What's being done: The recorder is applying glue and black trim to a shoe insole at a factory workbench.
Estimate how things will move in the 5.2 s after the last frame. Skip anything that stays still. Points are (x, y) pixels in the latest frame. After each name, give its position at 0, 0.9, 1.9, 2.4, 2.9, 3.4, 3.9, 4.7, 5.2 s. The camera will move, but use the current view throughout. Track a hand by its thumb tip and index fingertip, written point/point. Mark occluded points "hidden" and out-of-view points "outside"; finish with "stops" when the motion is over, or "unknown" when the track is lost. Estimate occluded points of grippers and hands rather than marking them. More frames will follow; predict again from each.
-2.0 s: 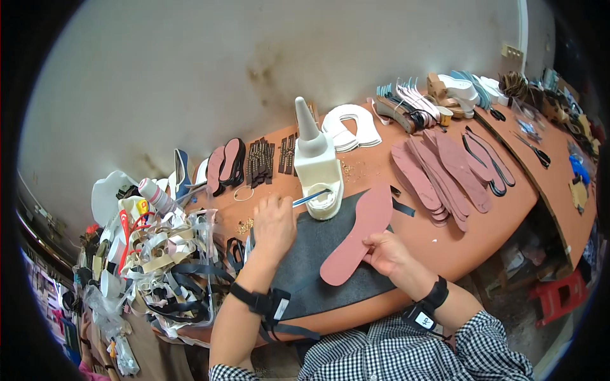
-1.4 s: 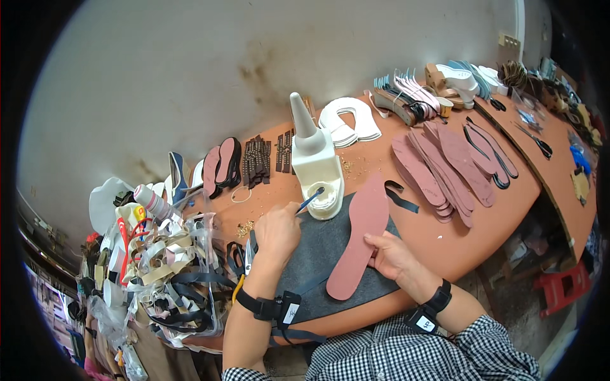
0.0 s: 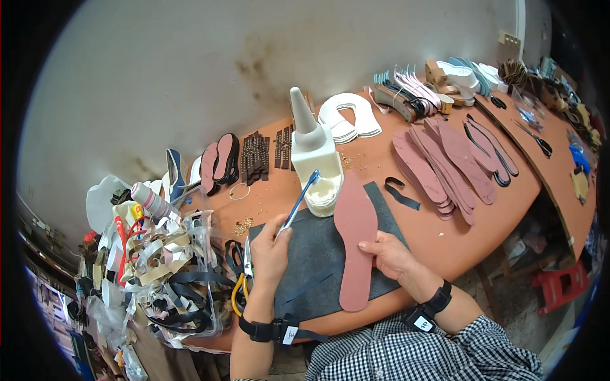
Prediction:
pink pointed insole: (356, 238) (357, 243) (361, 242) (363, 243) (363, 242) (363, 241) (364, 240) (365, 236) (377, 220)
blue and white toothbrush: (296, 206) (319, 214) (319, 233) (321, 243) (325, 250) (329, 259) (332, 269) (328, 282) (327, 272)
left hand: (287, 230)/(283, 215) (307, 243)/(305, 228) (308, 262)/(306, 246) (311, 274)/(309, 259) (315, 283)/(313, 268) (319, 290)/(316, 276) (319, 301)/(318, 287) (313, 316)/(312, 301) (315, 299)/(314, 282)
right hand: (361, 241)/(354, 238) (362, 245)/(354, 240) (367, 241)/(358, 237) (368, 240)/(360, 235) (367, 239)/(360, 233) (368, 237)/(360, 231) (368, 237)/(360, 232) (368, 230)/(361, 226) (378, 215)/(372, 207)

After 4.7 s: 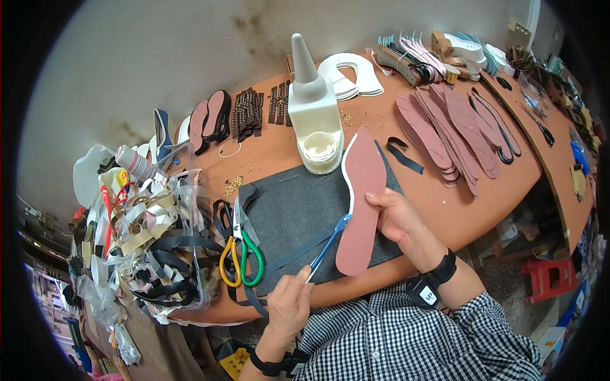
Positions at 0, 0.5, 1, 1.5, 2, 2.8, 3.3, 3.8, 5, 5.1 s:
pink pointed insole: (365, 198) (379, 181) (377, 171) (383, 158) (381, 150) (395, 148) (396, 150) (375, 166) (433, 122) (435, 124)
blue and white toothbrush: (326, 247) (325, 235) (323, 221) (320, 214) (317, 207) (313, 209) (294, 201) (270, 208) (350, 191) (348, 188)
left hand: (308, 285)/(307, 268) (311, 265)/(310, 247) (304, 253)/(305, 234) unknown
right hand: (369, 191)/(361, 187) (381, 175)/(374, 167) (383, 164)/(377, 157) (388, 153)/(384, 146) (386, 146)/(384, 138) (399, 143)/(397, 138) (398, 150)/(395, 145) (381, 166)/(378, 158) (429, 132)/(427, 129) (430, 132)/(428, 129)

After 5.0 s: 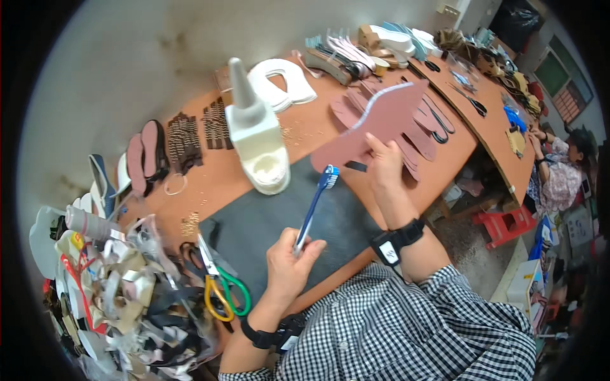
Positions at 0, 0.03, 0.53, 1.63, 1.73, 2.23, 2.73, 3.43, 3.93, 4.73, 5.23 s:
pink pointed insole: (374, 126) (376, 127) (364, 144) (346, 61) (303, 85) (351, 94) (356, 142) (345, 146) (347, 91) (370, 66) (315, 77)
blue and white toothbrush: (312, 209) (308, 206) (254, 198) (250, 182) stops
left hand: (318, 242)/(307, 244) (313, 238)/(303, 240) (251, 228)/(242, 214) (378, 184)/(375, 192) (378, 182)/(378, 192) (318, 184)/(327, 193) (279, 206)/(281, 205) (338, 167)/(336, 169) (351, 116)/(349, 121) (350, 97)/(347, 95) (319, 101)/(312, 104)
right hand: (370, 136)/(368, 133) (372, 135)/(369, 132) (360, 149)/(362, 146) (344, 86)/(345, 82) (332, 90)/(332, 83) (346, 111)/(345, 105) (353, 157)/(351, 152) (353, 154)/(348, 150) (337, 213)/(322, 223) (317, 220)/(298, 231) (319, 212)/(280, 224)

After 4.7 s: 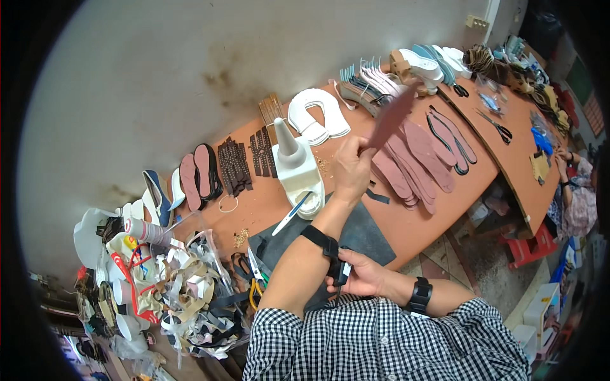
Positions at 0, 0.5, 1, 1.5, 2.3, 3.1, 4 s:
pink pointed insole: (389, 122) (343, 134) (356, 211) (366, 209) (360, 175) (353, 130) (377, 160)
left hand: (371, 151)/(369, 149) (346, 154)/(340, 158) (352, 221)/(351, 220) (281, 218)/(273, 209) (303, 220)/(300, 215) (396, 235)/(394, 232) (347, 219)/(352, 217)
right hand: (339, 250)/(325, 257) (340, 246)/(313, 249) (360, 205)/(352, 204) (361, 222)/(359, 213) (360, 188)/(357, 179) (353, 151)/(352, 149) (374, 159)/(374, 152)

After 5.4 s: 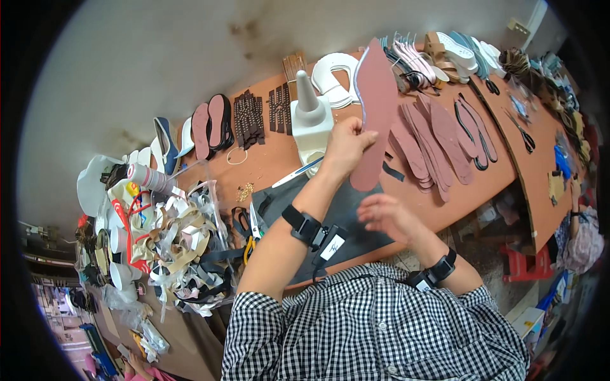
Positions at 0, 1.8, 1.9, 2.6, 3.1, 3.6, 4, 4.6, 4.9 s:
pink pointed insole: (376, 112) (371, 159) (389, 160) (380, 162) (387, 153) (387, 155) (383, 150) (386, 149) (388, 148)
blue and white toothbrush: (298, 171) (305, 167) (301, 170) (304, 170) (295, 182) (291, 176) (312, 182) (321, 188) (318, 189)
left hand: (375, 135)/(371, 135) (325, 176)/(321, 172) (298, 174)/(292, 163) (296, 183)/(296, 176) (288, 197)/(286, 187) (284, 196)/(281, 187) (298, 205)/(297, 193) (304, 207)/(303, 192) (302, 209)/(300, 194)
right hand: (375, 208)/(365, 200) (373, 160)/(369, 151) (390, 159)/(387, 150) (377, 173)/(376, 163) (383, 163)/(382, 154) (379, 166)/(380, 157) (375, 164)/(376, 154) (381, 158)/(381, 148) (382, 156)/(382, 145)

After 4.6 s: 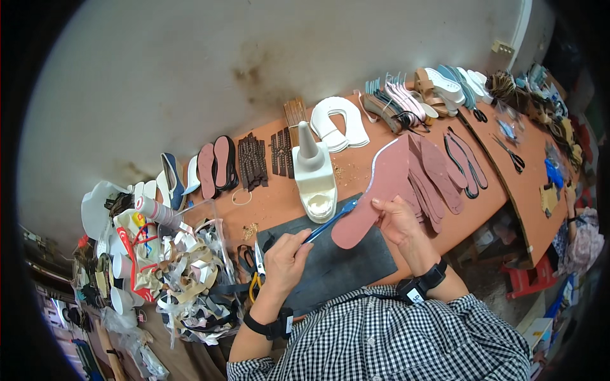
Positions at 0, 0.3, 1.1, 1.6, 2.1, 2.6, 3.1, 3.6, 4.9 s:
pink pointed insole: (380, 190) (381, 189) (383, 187) (383, 189) (383, 189) (383, 190) (384, 172) (357, 195) (360, 201)
blue and white toothbrush: (322, 228) (320, 229) (312, 230) (312, 230) (316, 231) (319, 229) (323, 185) (259, 162) (318, 161)
left hand: (307, 245)/(307, 232) (305, 246)/(304, 233) (299, 251)/(296, 239) (299, 251)/(296, 239) (302, 252)/(300, 240) (306, 248)/(302, 236) (334, 209)/(330, 208) (307, 181)/(305, 176) (316, 184)/(314, 172)
right hand: (376, 198)/(375, 189) (377, 196)/(376, 186) (383, 189)/(383, 181) (383, 188)/(383, 183) (384, 188)/(385, 185) (383, 189)/(383, 187) (367, 181)/(363, 176) (345, 209)/(339, 197) (361, 202)/(354, 196)

